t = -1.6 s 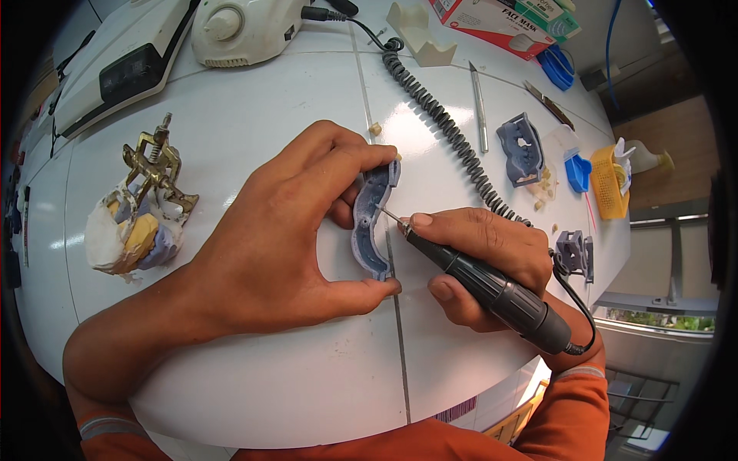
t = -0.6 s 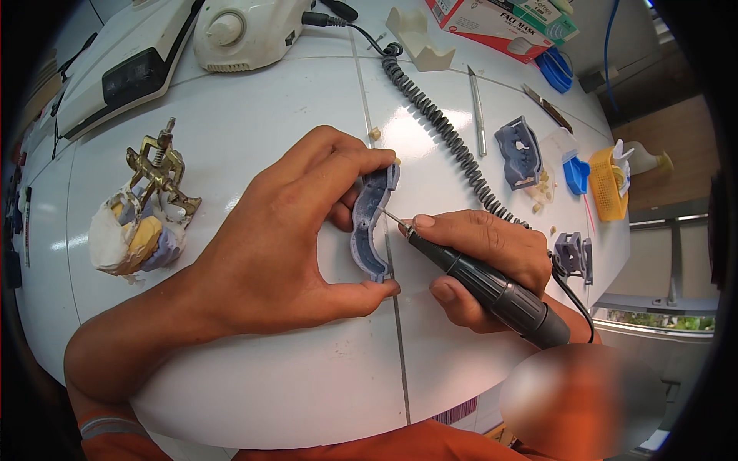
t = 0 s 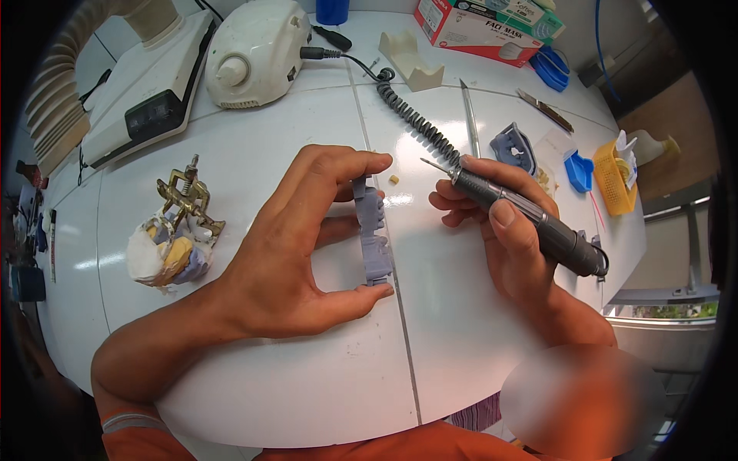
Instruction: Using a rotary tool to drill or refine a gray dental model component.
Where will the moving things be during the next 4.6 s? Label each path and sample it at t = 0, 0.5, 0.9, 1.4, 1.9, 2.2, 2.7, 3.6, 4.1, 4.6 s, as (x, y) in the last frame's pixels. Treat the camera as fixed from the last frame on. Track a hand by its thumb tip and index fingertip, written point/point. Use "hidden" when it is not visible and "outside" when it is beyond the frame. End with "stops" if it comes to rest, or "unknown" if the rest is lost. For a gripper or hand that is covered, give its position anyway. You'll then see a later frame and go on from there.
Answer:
gray curved dental model: (372, 232) (383, 252) (369, 236) (365, 239) (365, 246) (361, 257) stops
black corded rotary handpiece: (525, 219) (529, 201) (522, 202) (513, 227) (503, 274) (498, 277) (491, 286) (484, 292) stops
left hand: (371, 292)/(384, 157) (363, 305)/(387, 198) (362, 290)/(382, 170) (370, 296)/(382, 173) (369, 302)/(383, 180) (370, 315)/(387, 195) (377, 318)/(390, 199) stops
right hand: (499, 208)/(463, 157) (497, 174)/(459, 149) (487, 179)/(451, 152) (472, 217)/(438, 182) (454, 291)/(425, 235) (442, 294)/(413, 240) (434, 296)/(411, 248) (425, 297)/(406, 250) (427, 294)/(407, 247) (432, 303)/(409, 250)

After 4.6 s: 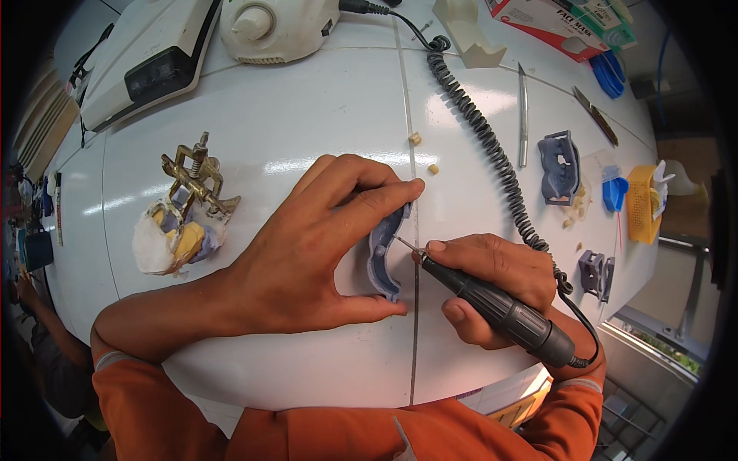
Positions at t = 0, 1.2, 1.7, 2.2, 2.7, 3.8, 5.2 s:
gray curved dental model: (382, 249) (382, 250) (381, 250) (393, 235) (405, 243) (390, 249) hidden
black corded rotary handpiece: (500, 309) (495, 317) (496, 314) (529, 271) (553, 236) (503, 310) hidden
left hand: (388, 304)/(423, 192) (386, 301)/(421, 191) (385, 301)/(419, 191) (392, 289)/(417, 173) (391, 287)/(423, 184) (385, 296)/(432, 190) unknown
right hand: (447, 306)/(435, 249) (441, 305)/(428, 254) (441, 308)/(428, 251) (482, 269)/(467, 206) (530, 214)/(490, 163) (453, 303)/(438, 253) unknown

